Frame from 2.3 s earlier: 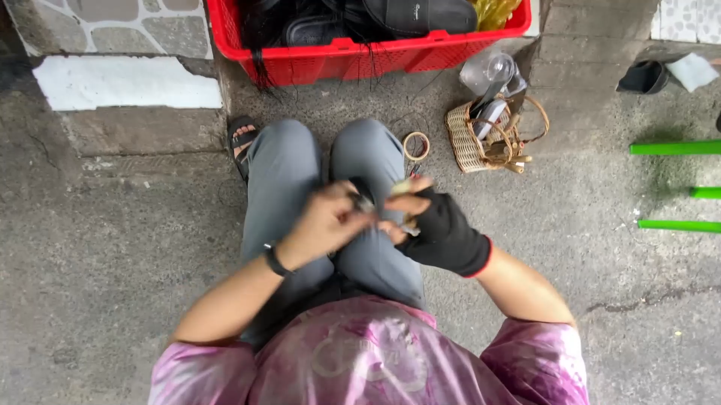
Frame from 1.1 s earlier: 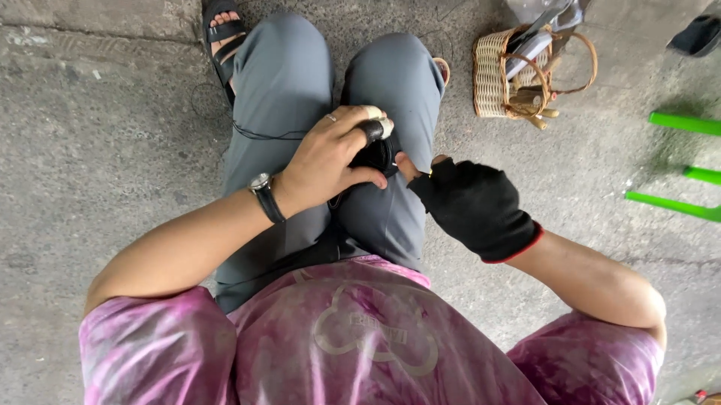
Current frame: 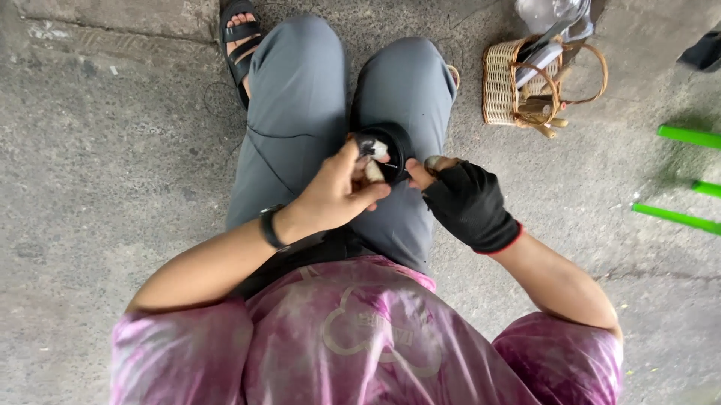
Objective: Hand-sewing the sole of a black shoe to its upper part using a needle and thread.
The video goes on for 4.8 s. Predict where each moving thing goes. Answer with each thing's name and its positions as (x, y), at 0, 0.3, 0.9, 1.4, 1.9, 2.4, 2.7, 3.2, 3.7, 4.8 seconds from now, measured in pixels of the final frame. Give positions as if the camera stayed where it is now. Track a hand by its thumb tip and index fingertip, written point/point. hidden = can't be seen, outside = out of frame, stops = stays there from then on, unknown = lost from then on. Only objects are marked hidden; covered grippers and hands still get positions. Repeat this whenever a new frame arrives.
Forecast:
black slide sandal: (383, 153) (383, 139) (387, 149) (377, 155) (375, 151) (376, 155) (376, 155) (384, 153) (381, 168) (379, 175)
wooden-handled sewing awl: (408, 170) (461, 187) (407, 190) (416, 188) (424, 186) (461, 190) (418, 167) (410, 171) (431, 180) (409, 200)
black sewing thread: (282, 152) (303, 150) (298, 156) (437, 148) (368, 103) (315, 130) (296, 140) (260, 157) (260, 157) (316, 178)
left hand: (389, 191)/(384, 159) (407, 178)/(395, 167) (396, 194)/(379, 170) (315, 138)/(312, 99) (373, 96)/(379, 120) (332, 107)/(316, 117) (201, 96)/(182, 71) (400, 190)/(379, 130) (393, 201)/(408, 147) (392, 216)/(391, 210)
right hand: (418, 182)/(408, 164) (486, 213)/(452, 177) (397, 199)/(398, 191) (533, 166)/(533, 159) (433, 161)/(394, 152) (432, 185)/(419, 161) (444, 172)/(410, 155) (448, 176)/(398, 152) (435, 186)/(423, 163) (411, 210)/(410, 185)

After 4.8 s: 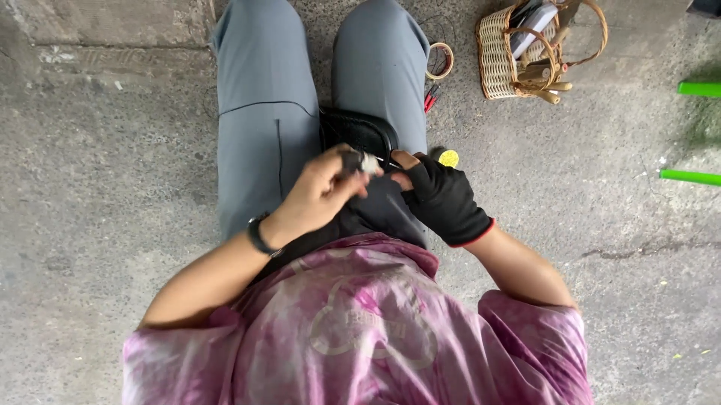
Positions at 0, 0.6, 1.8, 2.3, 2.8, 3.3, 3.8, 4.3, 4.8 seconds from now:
black slide sandal: (358, 137) (358, 136) (353, 146) (344, 121) (355, 130) (352, 140) (370, 150) (358, 145) (349, 147)
wooden-handled sewing awl: (394, 164) (417, 178) hidden (402, 187) (422, 165) (397, 164) (399, 166) (391, 161) (396, 173)
black sewing thread: (277, 124) (279, 131) (426, 167) (402, 121) (402, 116) (276, 136) (260, 148) (256, 127) (260, 130)
left hand: (373, 177)/(372, 171) (380, 175)/(362, 167) (223, 94)/(201, 80) (375, 156)/(391, 172) (381, 152)/(364, 153) (168, 111)/(131, 84) (386, 183)/(364, 136) (377, 182)/(349, 168) (363, 189)/(378, 180)
right hand: (397, 175)/(394, 148) (411, 189)/(405, 165) (655, 172)/(662, 163) (401, 171)/(404, 167) (401, 170)/(389, 148) (422, 170)/(392, 154) (425, 185)/(389, 156) (404, 179)/(397, 160) (392, 178)/(390, 162)

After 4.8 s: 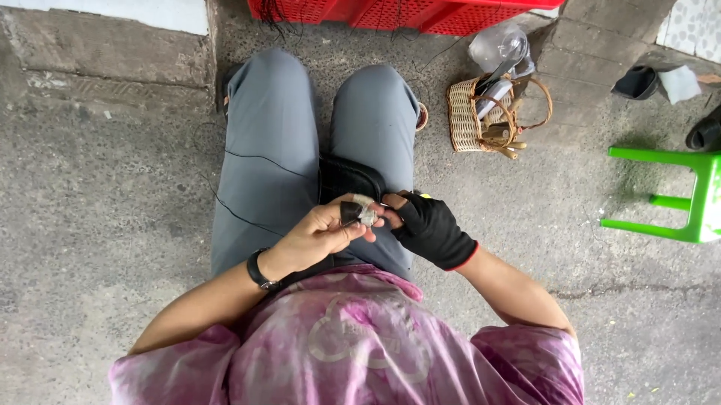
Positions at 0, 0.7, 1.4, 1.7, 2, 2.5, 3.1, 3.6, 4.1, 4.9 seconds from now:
black slide sandal: (351, 183) (349, 182) (351, 179) (353, 189) (351, 186) (349, 183) (360, 190) (358, 195) (348, 187) (331, 185)
wooden-handled sewing awl: (389, 208) (400, 217) (388, 220) (390, 220) (391, 221) (393, 222) (392, 215) (435, 216) (373, 174) (383, 204)
black sewing thread: (270, 164) (268, 168) (271, 183) (391, 222) (393, 197) (403, 191) (335, 151) (237, 171) (258, 184) (248, 217)
left hand: (363, 221)/(377, 214) (387, 219)/(374, 204) (369, 235)/(367, 216) (352, 209)/(336, 200) (232, 144)/(219, 136) (378, 211)/(383, 226) (343, 114)/(351, 132) (323, 159)/(311, 165) (126, 165)/(65, 131) (380, 241)/(379, 204)
right hand: (385, 213)/(384, 199) (420, 222)/(399, 204) (379, 225)/(372, 220) (436, 245)/(441, 239) (598, 195)/(592, 209) (392, 210)/(381, 200) (392, 212)/(380, 198) (411, 212)/(408, 198) (361, 190)/(367, 163) (367, 211)/(364, 187)

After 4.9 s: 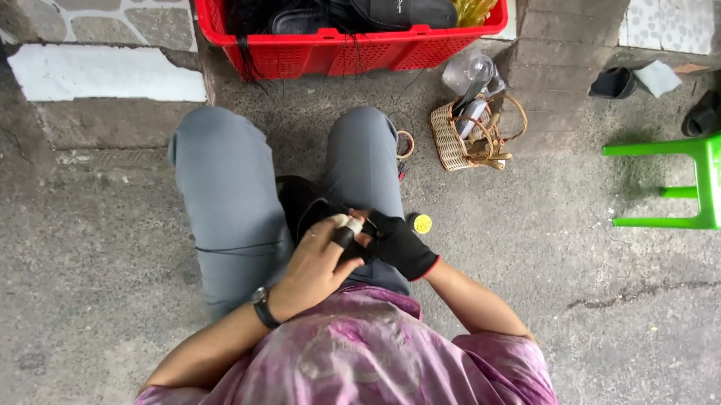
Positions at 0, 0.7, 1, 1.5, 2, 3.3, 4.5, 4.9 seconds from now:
black slide sandal: (318, 214) (342, 230) (340, 231) (340, 231) (340, 231) (339, 217) stops
wooden-handled sewing awl: (367, 225) (436, 220) (453, 213) (435, 234) (432, 233) (377, 259) (395, 265) (380, 274)
black sewing thread: (239, 247) (252, 212) (264, 242) (265, 217) (265, 217) (265, 217) (267, 243) (253, 239)
left hand: (364, 258)/(357, 222) (331, 252)/(310, 257) (126, 193)/(103, 194) (338, 222)/(330, 191) (344, 238)/(341, 216) (368, 263)/(346, 246) (374, 271)/(364, 257) (346, 266)/(332, 259)
right hand: (354, 233)/(348, 212) (424, 223)/(435, 207) (450, 220)/(452, 208) (435, 236)/(441, 223) (435, 239)/(436, 232) (389, 271)/(367, 246) (421, 286)/(409, 263) (366, 276)/(364, 270)

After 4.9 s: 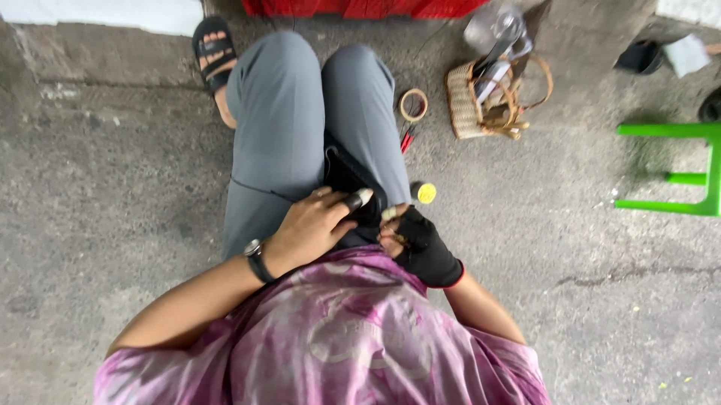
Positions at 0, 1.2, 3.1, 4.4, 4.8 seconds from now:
wooden-handled sewing awl: (394, 236) hidden (430, 208) (385, 213) (386, 216)
black sewing thread: (265, 189) (415, 202) hidden (272, 165) (268, 193)
left hand: (359, 227)/(345, 218) (328, 205)/(321, 152) unknown
right hand: (380, 238)/(377, 232) (455, 204)/(456, 190) (432, 223)/(426, 201) (390, 220)/(387, 204) (395, 225)/(382, 206)

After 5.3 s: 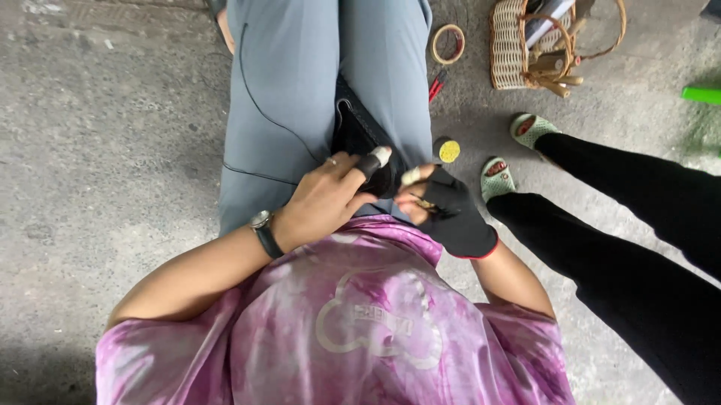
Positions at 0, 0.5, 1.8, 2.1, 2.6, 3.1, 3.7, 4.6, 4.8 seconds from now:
wooden-handled sewing awl: (419, 202) (433, 201) (447, 187) (411, 180) (413, 179) (402, 179) (428, 182) (411, 196) (419, 196)
black sewing thread: (276, 141) (384, 212) (247, 171) (286, 127) (279, 121) (270, 116) (282, 129) (286, 141) (287, 141)
left hand: (384, 197)/(366, 179) (374, 183)/(354, 179) (375, 166)/(356, 164) (160, 112)/(133, 76) (393, 190)/(373, 164) (391, 197)/(366, 186) (402, 191)/(395, 174) (388, 202)/(385, 175) (392, 204)/(384, 185)
right hand: (406, 196)/(400, 191) (469, 201)/(465, 206) (434, 197)/(423, 185) (438, 187)/(408, 172) (439, 188)/(405, 171) (413, 189)/(403, 158) (457, 203)/(432, 173) (390, 201)/(390, 199) (396, 195)/(391, 198)

